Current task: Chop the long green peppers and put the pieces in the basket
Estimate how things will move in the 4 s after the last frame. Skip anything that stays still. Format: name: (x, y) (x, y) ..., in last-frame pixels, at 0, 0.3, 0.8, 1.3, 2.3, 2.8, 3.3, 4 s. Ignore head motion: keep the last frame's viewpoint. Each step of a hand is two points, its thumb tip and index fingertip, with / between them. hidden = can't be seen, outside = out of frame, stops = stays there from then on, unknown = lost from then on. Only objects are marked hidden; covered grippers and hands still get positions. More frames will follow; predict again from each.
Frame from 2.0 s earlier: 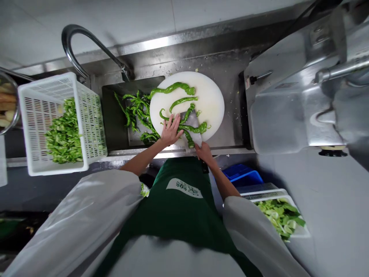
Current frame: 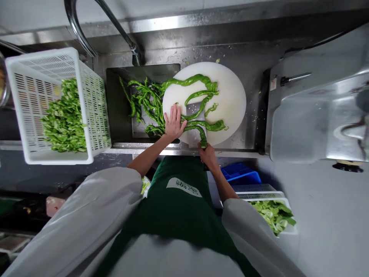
steel cleaver: (195, 127) (192, 124) (192, 123) (192, 121) (253, 142) (258, 125) (221, 128) (200, 127)
long green pepper: (192, 127) (188, 124) (182, 119) (181, 114) (197, 130) stops
short green pepper: hidden hidden hidden hidden hidden (176, 83) (123, 122) (193, 130)
right hand: (199, 144)/(201, 147) (196, 142)/(197, 146) (196, 141)/(197, 145) (198, 136)/(200, 138) (274, 161)/(278, 160) (291, 132)/(287, 134) (254, 140)/(259, 141) (215, 144)/(217, 142)

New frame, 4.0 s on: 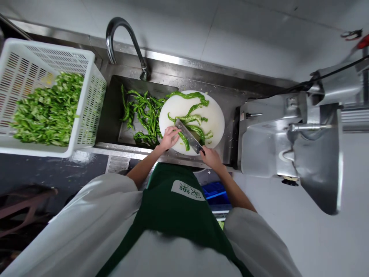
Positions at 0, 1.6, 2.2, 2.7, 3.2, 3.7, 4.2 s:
steel cleaver: (190, 137) (193, 145) (186, 143) (185, 143) (180, 144) (206, 145) (188, 151)
thick wavy green pepper: (190, 95) (190, 95) (190, 95) (190, 95) (190, 95) (190, 95) (198, 92)
left hand: (179, 136)/(182, 132) (183, 128)/(175, 119) (174, 125)/(166, 116) (176, 126)/(169, 116) (177, 126)/(169, 116) (178, 123)/(169, 115) (193, 89)/(191, 84)
right hand: (201, 152)/(202, 152) (197, 159)/(197, 165) (192, 157)/(193, 164) (189, 156)/(191, 164) (183, 154)/(182, 162) (207, 162)/(206, 168) (201, 168)/(203, 170)

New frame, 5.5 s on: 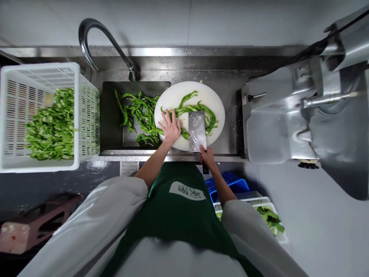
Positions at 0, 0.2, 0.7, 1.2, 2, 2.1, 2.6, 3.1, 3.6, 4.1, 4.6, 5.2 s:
steel cleaver: (195, 135) (196, 133) (192, 135) (195, 140) (191, 139) (188, 137) (191, 140) (188, 142) (182, 136) (178, 133) (173, 131) (176, 132)
left hand: (179, 122)/(173, 111) (179, 122)/(174, 111) (181, 122)/(176, 111) (176, 124)/(171, 112) (178, 124)/(175, 113) (179, 125)/(175, 114) (182, 126)/(177, 114) (178, 124)/(173, 113) (174, 122)/(168, 111) (165, 120)/(158, 111) (164, 119)/(156, 110) (154, 120)/(147, 116)

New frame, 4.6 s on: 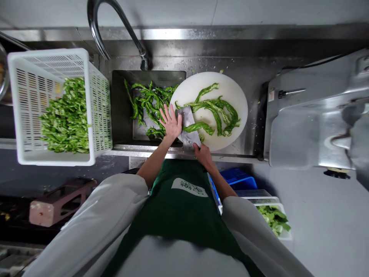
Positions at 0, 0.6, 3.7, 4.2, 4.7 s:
steel cleaver: (188, 128) (191, 129) (237, 176) (239, 147) (241, 120)
bunch of split green peppers: (214, 108) (214, 108) (207, 112) hidden hidden
left hand: (180, 115)/(171, 105) (168, 115)/(161, 110) (184, 132)/(184, 127) unknown
right hand: (194, 144)/(196, 147) (199, 146)/(200, 152) (243, 147)/(243, 147) unknown

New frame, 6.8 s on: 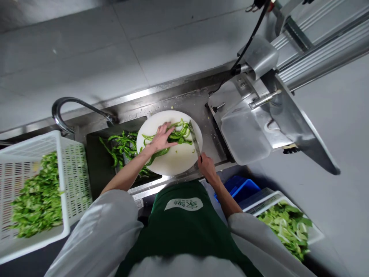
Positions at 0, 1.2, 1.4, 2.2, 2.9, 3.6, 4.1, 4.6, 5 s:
steel cleaver: (194, 138) (187, 133) (182, 129) (178, 127) (168, 133) (164, 135) (170, 139) (170, 136) (161, 138)
bunch of split green peppers: (172, 137) (169, 142) (169, 141) (167, 142) (160, 148) (159, 150) (162, 151) (159, 153) (159, 153)
left hand: (177, 143)/(176, 127) (182, 145)/(182, 136) (182, 145)/(181, 136) (176, 145)/(169, 133) (172, 146)/(163, 136) (169, 152)/(157, 140) (169, 157)/(160, 144) (168, 156)/(158, 144) (168, 154)/(161, 144)
right hand: (200, 157)/(200, 158) (198, 148)/(200, 146) (194, 145)/(193, 143) (188, 147)/(188, 146) (178, 150)/(178, 148) (173, 151)/(174, 150) (179, 149)/(179, 150) (180, 151)/(182, 150) (174, 152)/(175, 151)

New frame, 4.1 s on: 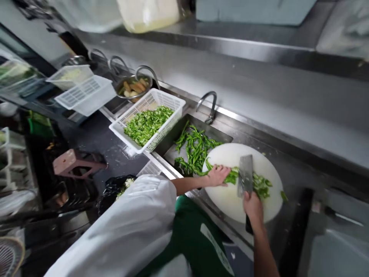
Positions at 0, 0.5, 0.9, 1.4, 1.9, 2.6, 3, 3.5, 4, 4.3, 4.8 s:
steel cleaver: (246, 175) (254, 177) (241, 167) (235, 170) (240, 175) (247, 179) (252, 174) (233, 167) (232, 168) (236, 172) (231, 173)
bunch of split green peppers: (227, 175) (227, 175) (225, 173) (220, 171) (224, 173) (222, 171) (222, 174) (220, 172) (220, 173) (219, 173) (217, 174)
left hand: (228, 186)/(232, 169) (232, 185)/(233, 168) (233, 184)/(234, 170) (227, 185)/(225, 164) (227, 185)/(227, 171) (228, 165)/(232, 164) (224, 186)/(225, 165) (223, 181)/(225, 168) (221, 184)/(220, 167) (221, 185)/(219, 166) (220, 181)/(219, 171)
right hand: (246, 193)/(242, 192) (251, 198)/(251, 199) (240, 189)/(240, 189) (240, 196)/(238, 195) (243, 194)/(237, 194) (247, 200)/(247, 202) (249, 198)/(249, 199) (234, 188)/(233, 189) (231, 193)/(231, 192) (238, 193)/(238, 194) (233, 192)/(234, 193)

